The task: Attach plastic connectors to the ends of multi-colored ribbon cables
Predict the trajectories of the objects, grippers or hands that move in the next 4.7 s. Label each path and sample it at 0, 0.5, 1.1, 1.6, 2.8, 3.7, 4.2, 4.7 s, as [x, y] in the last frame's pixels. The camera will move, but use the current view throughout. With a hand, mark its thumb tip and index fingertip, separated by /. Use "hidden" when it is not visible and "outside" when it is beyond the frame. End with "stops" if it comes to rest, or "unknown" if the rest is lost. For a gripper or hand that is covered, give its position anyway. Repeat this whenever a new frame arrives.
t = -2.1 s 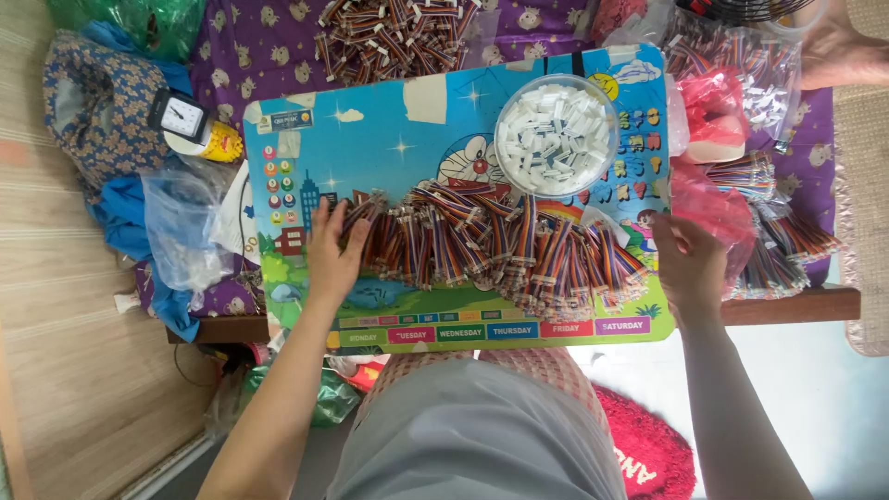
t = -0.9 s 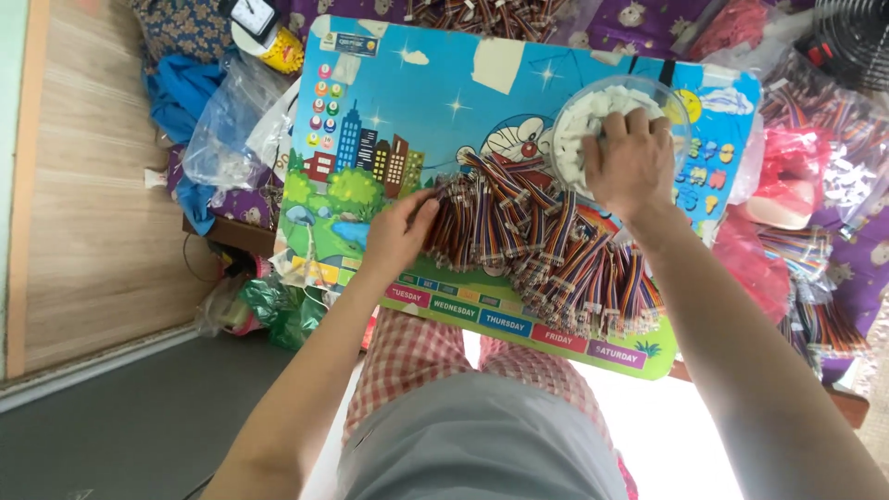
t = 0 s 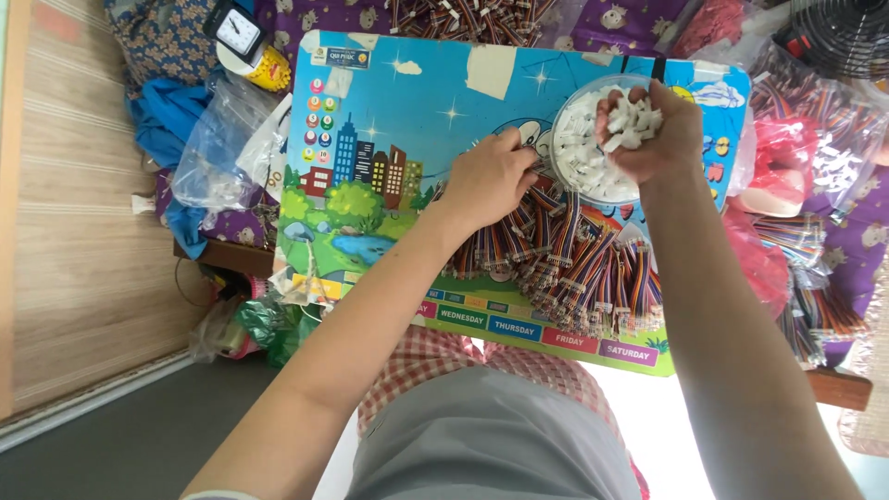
handful of white plastic connectors: [629, 121] [626, 133] [504, 297] hidden [498, 306] [486, 291] [497, 299] [496, 299]
multi-colored ribbon cable: hidden hidden [480, 216] [444, 247] [413, 326] [414, 322] [415, 321] [418, 337]
left hand: [535, 176]/[528, 164] [477, 134]/[480, 119] [467, 256]/[456, 244] [461, 271]/[470, 266] [446, 291]/[453, 301] [452, 308]/[460, 310] [456, 298]/[466, 304] [461, 331]/[467, 342]
right hand: [649, 83]/[640, 94] [644, 79]/[625, 90] [479, 259]/[464, 259] [451, 292]/[449, 303] [484, 255]/[459, 267] [475, 266]/[463, 256] [475, 289]/[464, 270] [473, 309]/[457, 291]

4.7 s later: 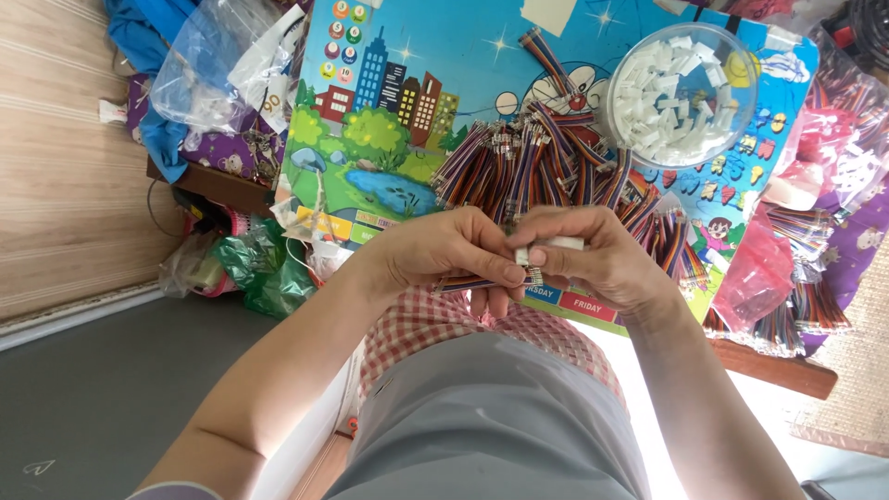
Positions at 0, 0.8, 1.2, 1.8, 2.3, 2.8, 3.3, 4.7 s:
handful of white plastic connectors: [558, 250] [560, 253] [569, 267] [587, 260] [591, 259] [591, 258] [584, 263] [574, 259]
multi-colored ribbon cable: [469, 282] [492, 259] [504, 248] [463, 270] [462, 267] [462, 265] [462, 264] [513, 229]
left hand: [522, 280]/[525, 293] [529, 246]/[537, 245] [525, 250]/[536, 255] [519, 270]/[522, 275] [520, 265]/[523, 273] [522, 263]/[523, 272] [515, 266]/[520, 271] [527, 238]/[538, 240]
right hand: [529, 260]/[515, 238] [535, 214]/[524, 220] [538, 245]/[528, 221] [545, 268]/[534, 243] [546, 267]/[538, 245] [547, 264]/[537, 243] [541, 266]/[535, 248] [545, 235]/[540, 222]

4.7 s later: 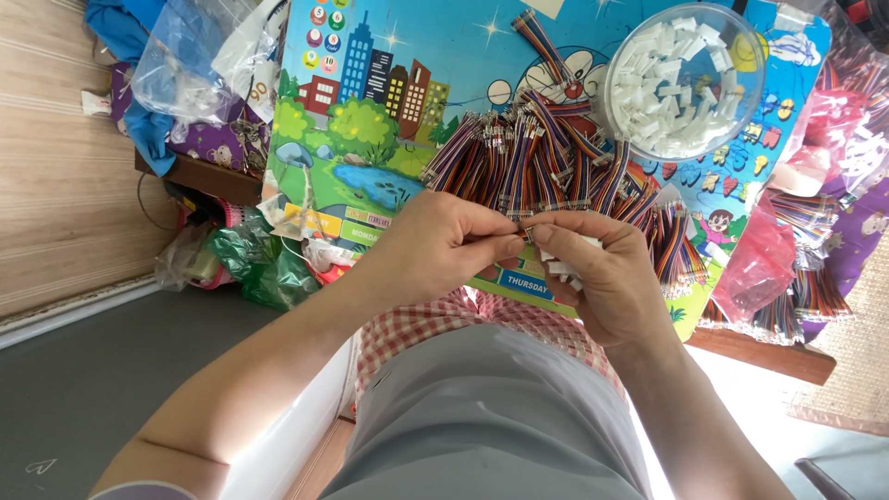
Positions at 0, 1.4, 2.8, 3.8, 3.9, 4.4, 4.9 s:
handful of white plastic connectors: [567, 264] [585, 268] [569, 262] [551, 254] [553, 247] [591, 242] [556, 265]
multi-colored ribbon cable: [503, 233] [440, 276] [489, 259] [489, 232] [469, 190] [386, 124] [386, 124]
left hand: [516, 245]/[528, 246] [508, 264]/[512, 272] [507, 261]/[515, 270] [488, 226]/[485, 248] [471, 194]/[476, 211] [531, 224]/[498, 221] [517, 223]/[521, 228]
right hand: [537, 239]/[532, 224] [535, 259]/[532, 234] [515, 259]/[518, 243] [510, 235]/[509, 225] [519, 221]/[514, 212] [580, 186]/[561, 186] [535, 212]/[519, 222]

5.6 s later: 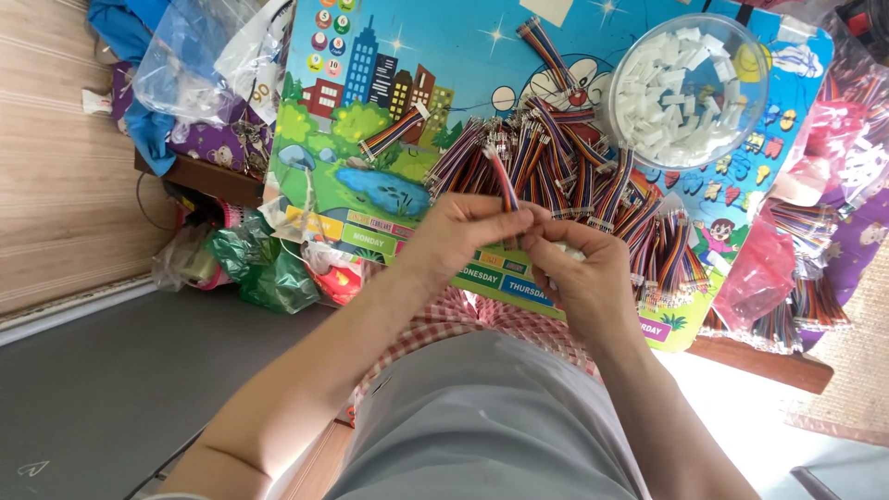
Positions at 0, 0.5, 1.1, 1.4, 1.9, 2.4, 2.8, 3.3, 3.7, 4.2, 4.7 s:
handful of white plastic connectors: [563, 264] [573, 268] [572, 268] [578, 267] [580, 284] [587, 261] [590, 262] [582, 255] [572, 254] stops
multi-colored ribbon cable: [504, 185] [505, 283] [507, 267] [508, 266] [502, 272] [489, 263] [459, 266] [457, 262] [465, 262] [459, 260] [496, 252]
left hand: [535, 218]/[543, 215] [543, 260]/[550, 258] [528, 258]/[537, 265] [532, 267]/[541, 270] [527, 276]/[537, 283] [531, 256]/[542, 268] [520, 267]/[523, 276] [515, 263]/[520, 269] [508, 261]/[517, 266] [505, 263]/[512, 267] [509, 258]/[510, 272]
right hand: [524, 239]/[522, 239] [530, 222]/[516, 217] [555, 241]/[523, 209] [549, 244]/[544, 236] [546, 256]/[533, 253] [549, 265]/[536, 242] [549, 269]/[544, 245] [537, 266]/[537, 245] [527, 263]/[530, 246] [522, 270]/[526, 252] [517, 257]/[526, 241]

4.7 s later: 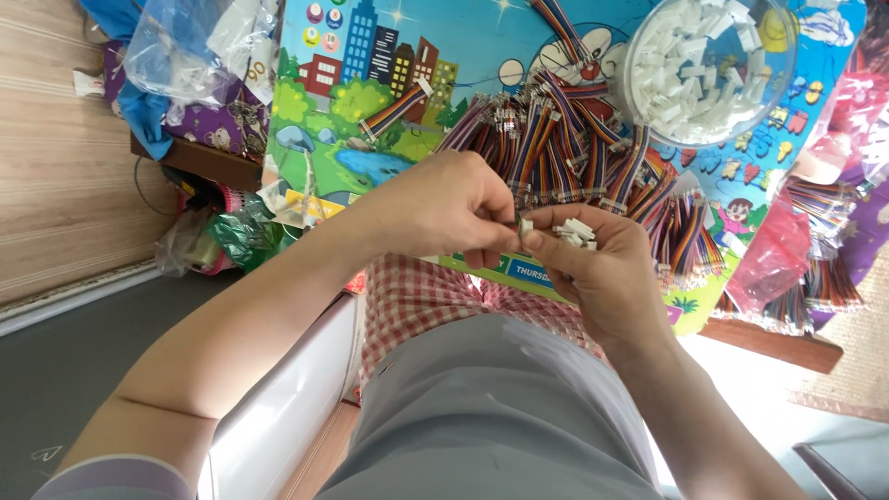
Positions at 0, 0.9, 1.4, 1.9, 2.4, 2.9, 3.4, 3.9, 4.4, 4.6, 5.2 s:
handful of white plastic connectors: [575, 233] [559, 239] [609, 231] [562, 251] [549, 263] [581, 274] [555, 261] [557, 249] [552, 261] [560, 272] [567, 275]
multi-colored ribbon cable: [500, 235] [496, 232] [392, 109] stops
multi-colored ribbon cable: hidden hidden hidden hidden [520, 169] [493, 256] [472, 256] [485, 244] [490, 244] [490, 251] [438, 268]
left hand: [515, 243]/[515, 256] [500, 240]/[493, 265] [513, 165]/[505, 161] [524, 184]/[500, 191] [549, 204]/[545, 218] [521, 212]/[523, 229] [513, 235]/[514, 246] [507, 245]/[512, 250] [507, 247]/[518, 251] [506, 259]/[516, 265] [490, 271]/[499, 277]
right hand: [523, 241]/[532, 224] [510, 242]/[515, 226] [605, 178]/[575, 174] [546, 204]/[536, 203] [517, 226]/[512, 227] [550, 224]/[538, 230] [525, 215]/[515, 224] [545, 216]/[527, 210] [529, 239]/[507, 211] [533, 252]/[517, 232] [528, 264]/[518, 242]

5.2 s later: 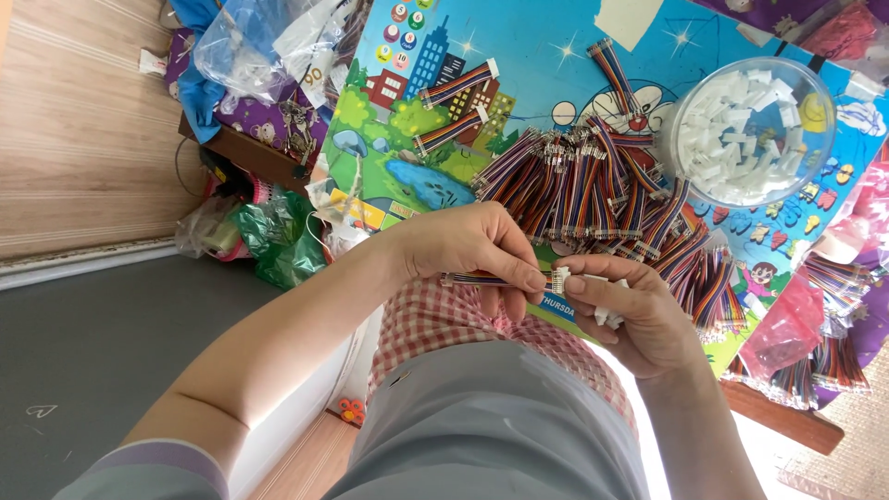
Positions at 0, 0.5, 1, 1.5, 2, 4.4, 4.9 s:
handful of white plastic connectors: [607, 306] [610, 303] [607, 305] [601, 303] [659, 251] hidden hidden
multi-colored ribbon cable: [490, 279] [493, 282] [490, 284] [486, 281] [533, 225] hidden hidden
left hand: [542, 289]/[547, 296] [541, 288]/[551, 293] [534, 292]/[543, 300] [539, 289]/[539, 303] [578, 198]/[589, 207] [530, 171]/[531, 152] [540, 166]/[540, 151]
right hand: [570, 290]/[563, 268] [574, 291]/[567, 268] [568, 291]/[559, 270] [564, 287]/[556, 268] [659, 218]/[644, 214] unknown

